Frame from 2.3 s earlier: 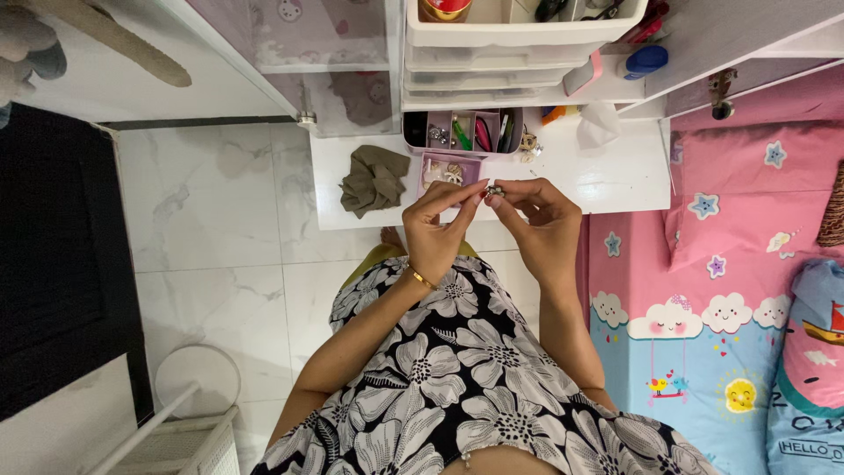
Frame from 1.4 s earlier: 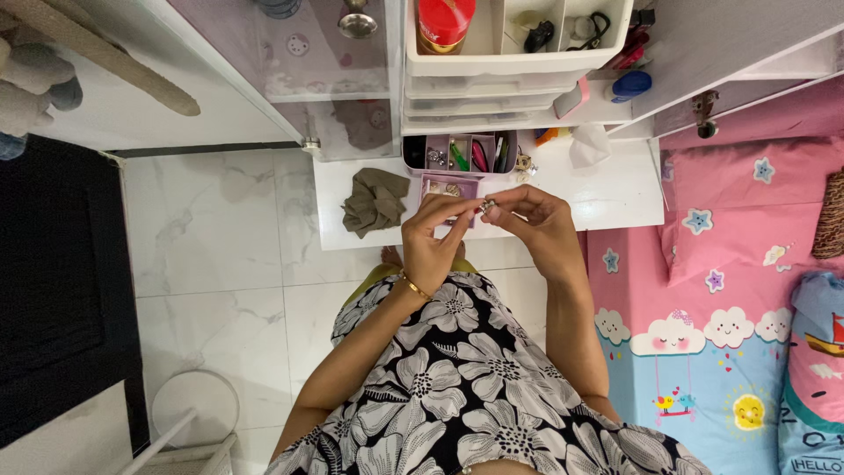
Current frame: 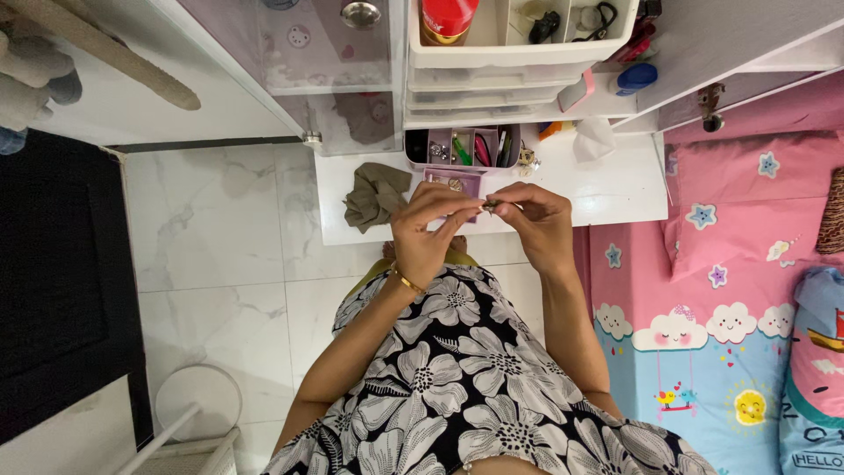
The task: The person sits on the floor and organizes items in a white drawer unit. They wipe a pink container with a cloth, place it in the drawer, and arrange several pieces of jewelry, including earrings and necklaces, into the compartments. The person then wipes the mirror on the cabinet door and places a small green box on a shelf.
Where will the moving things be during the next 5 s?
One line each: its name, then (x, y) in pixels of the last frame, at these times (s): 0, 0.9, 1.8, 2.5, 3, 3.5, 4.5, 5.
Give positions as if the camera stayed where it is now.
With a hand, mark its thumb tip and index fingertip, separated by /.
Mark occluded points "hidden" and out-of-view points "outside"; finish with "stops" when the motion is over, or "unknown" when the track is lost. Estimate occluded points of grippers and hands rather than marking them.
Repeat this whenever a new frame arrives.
small silver brooch: (488, 206) (493, 234) (486, 213) (486, 206) (482, 199) (477, 197) (453, 199) hidden
left hand: (472, 210)/(475, 197) (479, 245)/(478, 233) (472, 222)/(472, 201) (468, 211)/(474, 194) (465, 205)/(471, 189) (464, 200)/(468, 182) (438, 202)/(440, 196) (438, 204)/(442, 197)
right hand: (497, 206)/(495, 197) (502, 236)/(504, 228) (491, 224)/(495, 202) (487, 213)/(490, 193) (486, 200)/(485, 186) (486, 197)/(482, 184) (460, 200)/(460, 197) (523, 179)/(531, 178)

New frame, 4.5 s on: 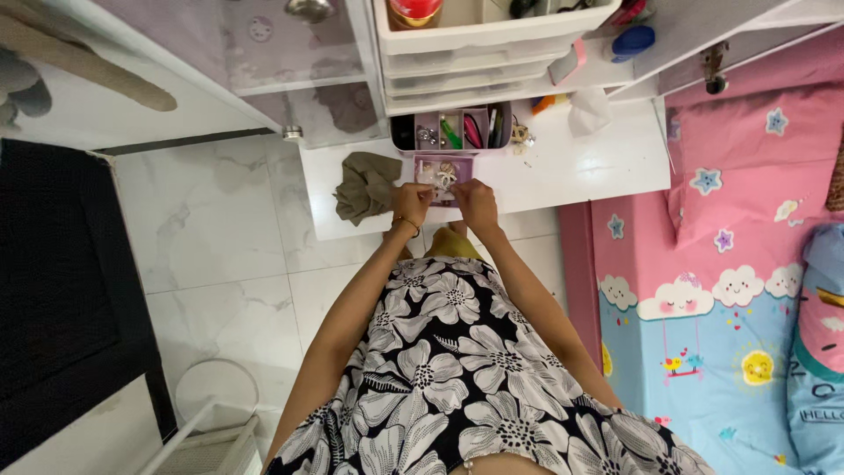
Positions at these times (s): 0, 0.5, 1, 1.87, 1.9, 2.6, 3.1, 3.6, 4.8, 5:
black and white looped brooch: (521, 135) (521, 135) (521, 135) (507, 153) (506, 153) (450, 186) (434, 188) stops
white and gold brooch: hidden hidden hidden hidden hidden (514, 153) (514, 153) (514, 155) (438, 170) (438, 170)
left hand: (432, 192)/(433, 186) (432, 195)/(436, 187) (408, 195)/(399, 177) (411, 203)/(410, 185) (411, 203)/(410, 185) (411, 203)/(414, 187) (412, 208)/(415, 193) (409, 209)/(413, 193) stops
right hand: (455, 189)/(454, 186) (519, 162)/(526, 160) (465, 186)/(463, 184) (494, 165)/(511, 149) (494, 164)/(510, 150) (462, 184)/(462, 176) (509, 173)/(514, 162) (506, 161)/(522, 142) (494, 145)/(508, 137) (501, 151)/(510, 141)

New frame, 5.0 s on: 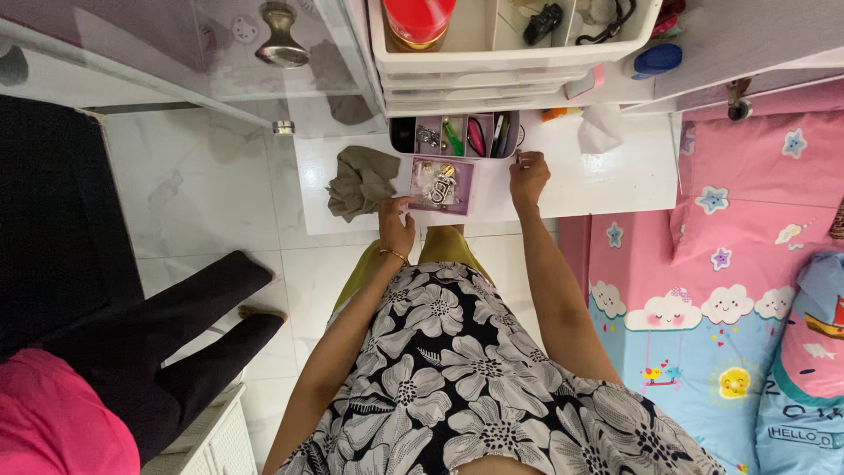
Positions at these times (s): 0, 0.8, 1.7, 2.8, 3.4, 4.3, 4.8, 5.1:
round black-rimmed heart brooch: (520, 135) (520, 135) (520, 135) (510, 177) (454, 199) stops
left hand: (408, 215)/(412, 200) (424, 217)/(435, 204) (422, 223)/(430, 209) (419, 222)/(427, 211) (415, 221)/(421, 210) (421, 207)/(424, 194) (457, 198)/(459, 182) (457, 195)/(457, 177)
right hand: (513, 160)/(524, 150) (527, 162)/(538, 164) (505, 162)/(515, 149) (527, 175)/(522, 173) (494, 177)/(491, 171) (482, 190)/(485, 183) (465, 176)/(464, 171) (464, 175)/(462, 171)

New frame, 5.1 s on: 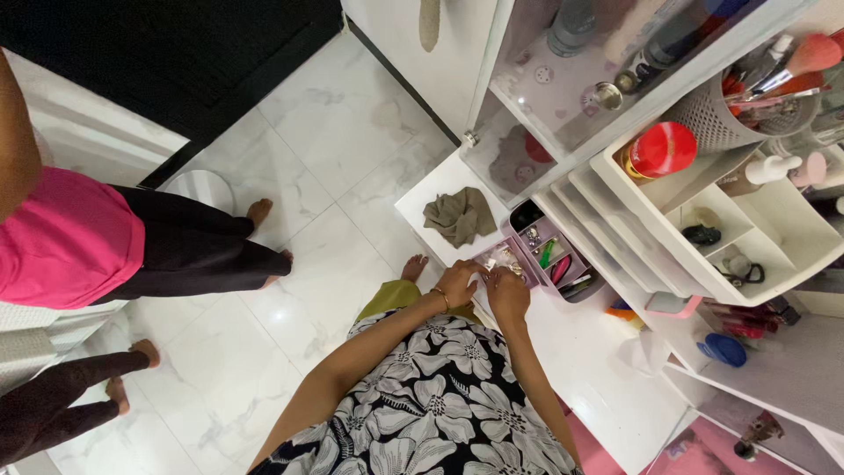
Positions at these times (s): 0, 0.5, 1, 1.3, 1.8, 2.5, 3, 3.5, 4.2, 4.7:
olive-grey cloth: (459, 216) (459, 216) (459, 216) (459, 216) (459, 216) (459, 216) (484, 213) (547, 263) (490, 230) (606, 357)
small translucent purple drawer: (505, 264) (505, 264) (505, 264) (484, 257) (492, 255) hidden hidden hidden hidden hidden
purple compartment organizer: (554, 251) (554, 251) (554, 251) (554, 251) (554, 251) (590, 222) hidden hidden hidden hidden
left hand: (474, 284)/(486, 273) (455, 283)/(476, 275) (446, 255)/(446, 249) (446, 266)/(452, 244) (447, 278)/(459, 245) (454, 253)/(470, 238) (431, 243)/(449, 211) (470, 280)/(496, 272) (440, 247)/(458, 245) (443, 257)/(462, 261)
right hand: (492, 277)/(493, 273) (507, 282)/(509, 281) (486, 310)/(485, 310) (470, 294)/(458, 289) (482, 295)/(474, 287) (561, 274)/(534, 247) (581, 245)/(570, 227) (508, 289)/(538, 283) (443, 253)/(458, 239) (544, 366)/(561, 355)

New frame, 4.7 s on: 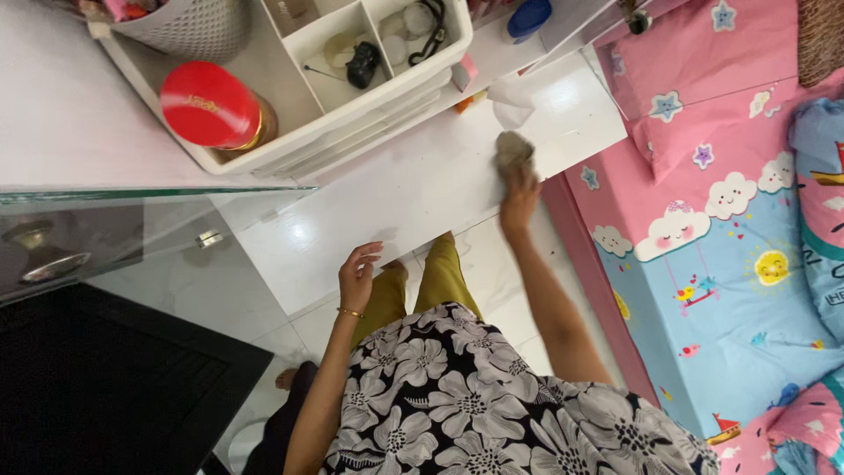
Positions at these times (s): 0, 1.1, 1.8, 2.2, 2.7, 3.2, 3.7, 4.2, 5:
olive-grey cloth: (513, 153) (545, 189) (567, 127) (457, 233) (452, 224) (573, 131) outside hidden hidden
left hand: (368, 264)/(377, 245) (407, 249)/(420, 234) (417, 241)/(430, 223) (413, 241)/(423, 226) (455, 232)/(440, 210) (485, 173)/(497, 137) (445, 116)/(470, 117) (425, 66)/(452, 71) outside
right hand: (513, 186)/(507, 164) (552, 188)/(552, 168) (542, 100)/(548, 77) (440, 239)/(427, 215) (466, 212)/(462, 202) (576, 149)/(577, 90) outside unknown

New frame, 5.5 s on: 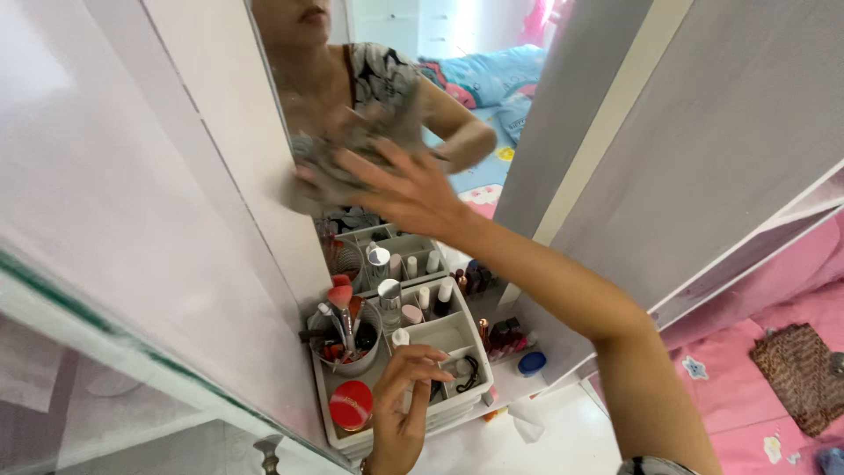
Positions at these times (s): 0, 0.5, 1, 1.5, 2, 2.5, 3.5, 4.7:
olive-grey cloth: (340, 169) (349, 184) (357, 197) (376, 141) (463, 104) (543, 71) (574, 95) outside
left hand: (425, 378)/(444, 378) (423, 386)/(441, 379) (424, 391)/(440, 389) (424, 385)/(440, 385) (410, 374)/(429, 365) (403, 372)/(421, 364) (425, 387)/(446, 380) (551, 472)/(547, 464)
right hand: (377, 192)/(359, 176) (347, 44)/(331, 14) (376, 205)/(364, 199) (362, 143)/(359, 134) (361, 129)/(347, 117) (467, 99)/(463, 80) (518, 138)/(524, 111) outside/(570, 460)

